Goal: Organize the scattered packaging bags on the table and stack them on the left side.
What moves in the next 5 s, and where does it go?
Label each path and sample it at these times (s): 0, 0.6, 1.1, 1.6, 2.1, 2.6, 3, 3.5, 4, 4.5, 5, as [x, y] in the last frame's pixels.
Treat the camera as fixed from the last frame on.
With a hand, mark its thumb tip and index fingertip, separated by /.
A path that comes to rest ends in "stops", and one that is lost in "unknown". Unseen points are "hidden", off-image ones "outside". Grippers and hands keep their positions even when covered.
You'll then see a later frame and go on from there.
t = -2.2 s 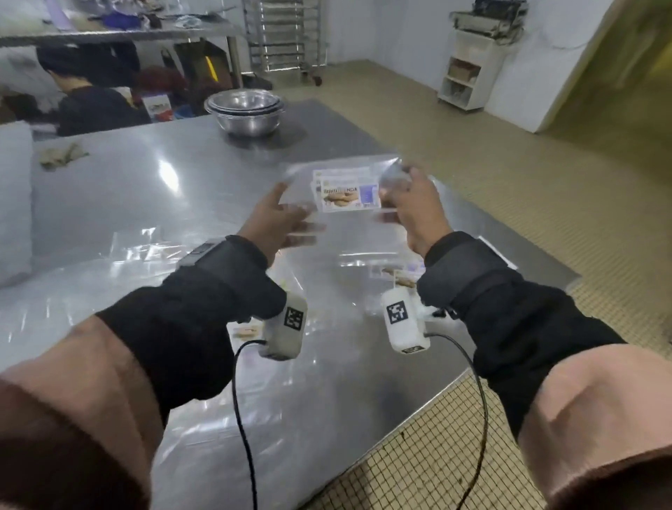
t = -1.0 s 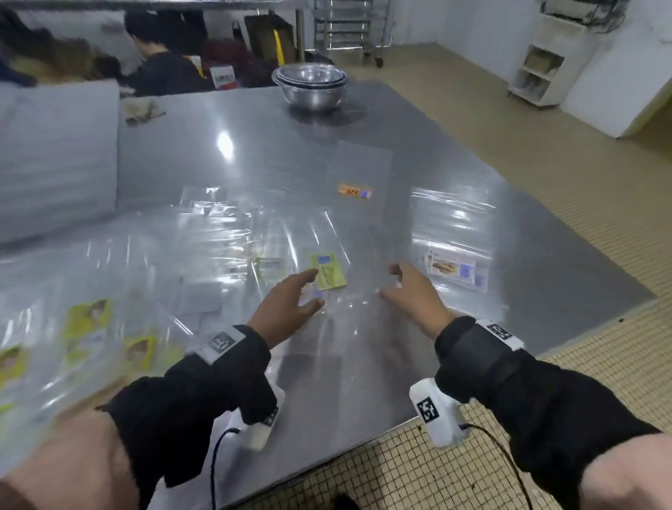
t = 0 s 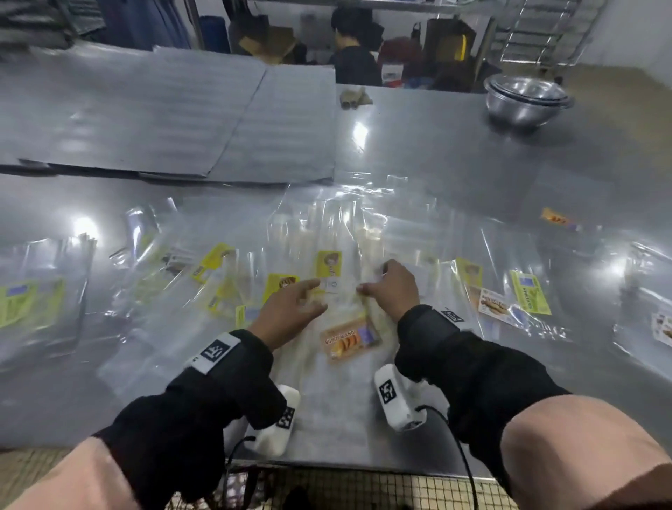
clear bag with yellow cartoon label: [279, 288] [285, 302] [236, 271] [254, 281] [264, 276] [279, 281] [264, 274] [242, 270] [238, 280] [158, 277] outside
clear bag with yellow cartoon label: [329, 269] [329, 269] [329, 269] [327, 272] [369, 236] [336, 266] [306, 269] [287, 260] [283, 269] [193, 271] outside
clear bag with yellow cartoon label: hidden hidden hidden hidden [308, 291] [308, 291] [308, 291] [374, 278] [337, 229] [231, 252] outside
clear bag with orange label: [350, 339] [350, 339] [362, 306] [448, 280] stops
left hand: [324, 304]/[318, 279] [281, 326]/[251, 290] [228, 274]/[229, 272] [271, 315]/[267, 287] [273, 308]/[273, 278] [310, 288]/[284, 272] [287, 306]/[284, 282] [264, 297]/[262, 275] [267, 312]/[262, 289] [183, 297]/[185, 282] outside
right hand: [356, 287]/[378, 274] [308, 316]/[330, 268] [339, 288]/[357, 262] [324, 289]/[358, 250] [374, 262]/[377, 252] [341, 287]/[341, 278] [355, 286]/[385, 267] [378, 270]/[392, 268] [338, 236]/[351, 235] [243, 285]/[242, 263] outside/[3, 264]

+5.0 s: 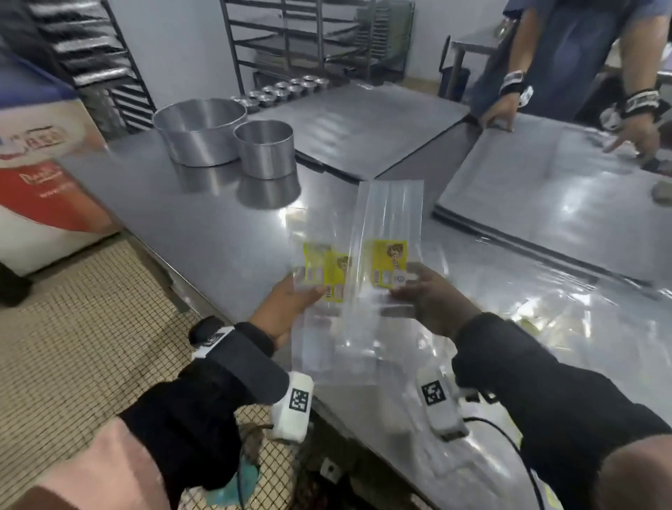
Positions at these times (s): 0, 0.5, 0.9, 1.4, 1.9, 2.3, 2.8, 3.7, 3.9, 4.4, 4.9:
clear bag with yellow cartoon label: [315, 268] [217, 191] [216, 224] [212, 220] stops
clear bag with yellow cartoon label: [337, 277] [236, 200] [236, 230] [232, 224] stops
clear bag with yellow cartoon label: [388, 265] [277, 212] [274, 229] stops
clear bag with green label: hidden hidden hidden hidden hidden [554, 462] [567, 445] [551, 452] [571, 443] [583, 387] [531, 365]
clear bag with green label: hidden hidden hidden hidden hidden hidden hidden hidden hidden [600, 507] [627, 495]
left hand: [331, 288]/[325, 269] [225, 203]/[219, 197] [211, 241]/[203, 232] [237, 233]/[224, 218] [387, 306]/[371, 274] [516, 391]/[500, 347] [523, 402]/[501, 374] [509, 394]/[511, 372] [535, 396]/[521, 361] [532, 373]/[543, 361] [489, 356]/[497, 345]
right hand: [383, 300]/[388, 271] [275, 235]/[290, 220] [271, 248]/[292, 236] [286, 248]/[307, 232] [414, 335]/[436, 296] [567, 439]/[602, 398] [597, 423]/[618, 408] [550, 421]/[590, 403] [576, 410]/[584, 409] [639, 409]/[670, 428] [629, 471]/[667, 448]

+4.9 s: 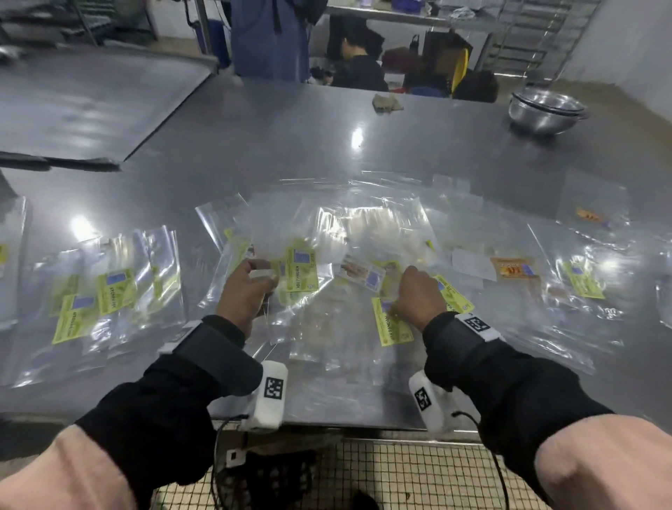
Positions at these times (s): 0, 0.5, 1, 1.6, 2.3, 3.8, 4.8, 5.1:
clear bag with green label: [301, 269] [298, 274] [199, 260] [95, 295] [92, 298] hidden hidden hidden
clear bag with green label: [392, 321] [406, 295] [272, 240] [155, 286] [150, 289] stops
clear bag with white bread label: [361, 273] [361, 273] [361, 273] [361, 273] [361, 273] [343, 259] [435, 264] [446, 231]
left hand: [277, 279]/[276, 267] [272, 281]/[271, 272] [178, 270]/[173, 260] [60, 302]/[60, 301] [228, 288]/[215, 267] [322, 266]/[312, 239] [429, 271]/[409, 244] [441, 237]/[420, 211]
right hand: [392, 305]/[406, 277] [402, 285]/[428, 258] [296, 219]/[291, 205] [158, 266]/[182, 250] [286, 300]/[297, 253] [422, 289]/[434, 267] [519, 262]/[538, 253] [521, 266]/[547, 243]

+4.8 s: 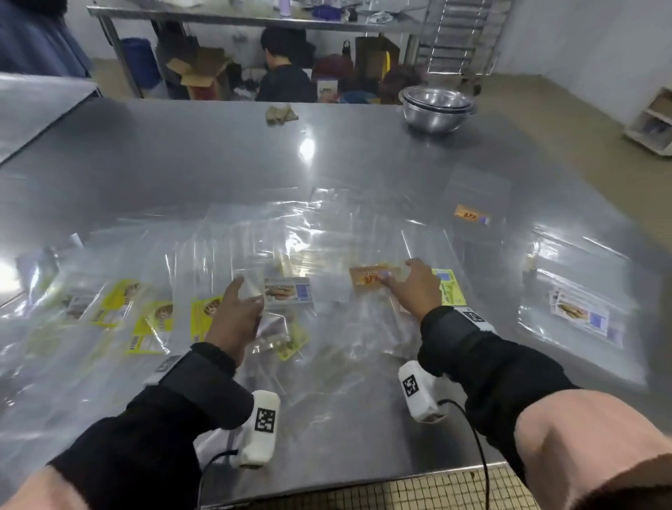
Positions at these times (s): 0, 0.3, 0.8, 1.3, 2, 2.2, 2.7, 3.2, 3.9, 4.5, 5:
clear bag with white bread label: [287, 291] [291, 254] [322, 236] [347, 243] [332, 268] [320, 282] [235, 245] [240, 286] [247, 298] [245, 306] [236, 307]
clear bag with orange label: [373, 277] [373, 274] [392, 261] [467, 216] stops
clear bag with green label: [449, 286] [449, 286] [449, 286] [449, 286] [434, 290] [435, 281] [364, 248] [408, 276] [419, 270] stops
clear bag with white bread label: hidden hidden [415, 306] [415, 306] [415, 306] [415, 306] [415, 306] [415, 306] [353, 309] [291, 312] [291, 313]
left hand: [261, 304]/[247, 275] [266, 266]/[250, 238] [300, 249]/[285, 221] [336, 252]/[314, 229] [319, 284]/[296, 260] [306, 296]/[287, 272] [206, 270]/[177, 241] [212, 300]/[190, 271] [219, 319]/[200, 286] [227, 310]/[215, 288] [242, 319]/[213, 293]
right hand: [375, 277]/[401, 264] [382, 280]/[409, 252] [431, 258]/[421, 244] [496, 222]/[499, 221] [426, 295]/[441, 258] [438, 272]/[438, 261] [384, 243]/[383, 226] [403, 251]/[400, 243] [351, 268]/[354, 258] [230, 284]/[255, 284] [280, 287]/[270, 275]

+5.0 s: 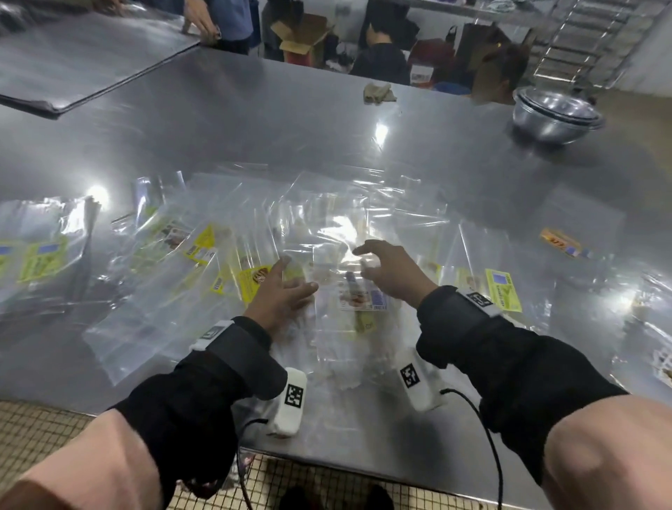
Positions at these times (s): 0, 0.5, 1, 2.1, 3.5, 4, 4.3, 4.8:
clear bag with white bread label: [310, 276] [299, 254] [310, 254] [333, 254] [671, 375] outside outside hidden
clear bag with white bread label: [362, 295] [306, 269] [316, 271] [374, 257] outside outside outside hidden
clear bag with plain white label: hidden [395, 263] [422, 248] hidden hidden hidden hidden hidden
clear bag with yellow cartoon label: [268, 266] [268, 266] [268, 266] [268, 266] [268, 266] [268, 266] [268, 266] [307, 279]
left hand: [317, 288]/[293, 256] [276, 273]/[262, 237] [287, 277]/[278, 241] [318, 272]/[305, 224] [655, 369]/[614, 329] [568, 367]/[561, 331] [406, 324]/[401, 292] [248, 306]/[232, 276]
right hand: [359, 268]/[350, 253] [407, 273]/[448, 256] [451, 245]/[445, 241] [394, 245]/[399, 255] outside [626, 391]/[640, 354] [470, 342]/[477, 300] [298, 283]/[317, 266]

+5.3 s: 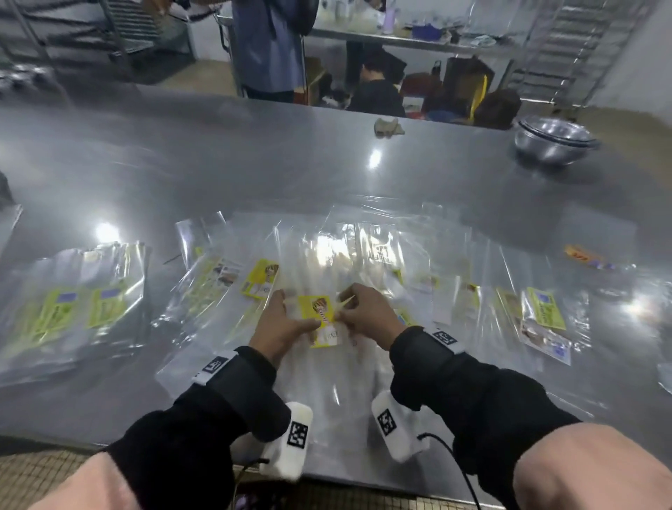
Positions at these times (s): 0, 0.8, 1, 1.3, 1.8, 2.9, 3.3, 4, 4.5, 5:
clear bag with yellow cartoon label: [318, 320] [284, 312] [286, 305] [203, 293] [170, 304] [207, 310] [110, 275] outside outside outside
clear bag with yellow cartoon label: [357, 299] [357, 274] [306, 265] [217, 281] [178, 294] [224, 304] [135, 269] outside outside hidden
clear bag with yellow cartoon label: [261, 279] [261, 279] [261, 279] [261, 279] [261, 279] [261, 279] [174, 262] outside outside outside
left hand: [323, 330]/[302, 302] [270, 297]/[278, 293] [280, 292]/[285, 290] [232, 309]/[217, 284] [193, 312]/[177, 288] [217, 318]/[202, 309] [145, 282]/[142, 271] outside outside [20, 277]/[16, 254]
right hand: [335, 313]/[341, 302] [361, 255]/[368, 245] [315, 244]/[318, 245] [284, 291]/[294, 273] [261, 316]/[272, 292] [247, 326]/[247, 316] [188, 290]/[200, 270] outside outside [92, 287]/[108, 250]

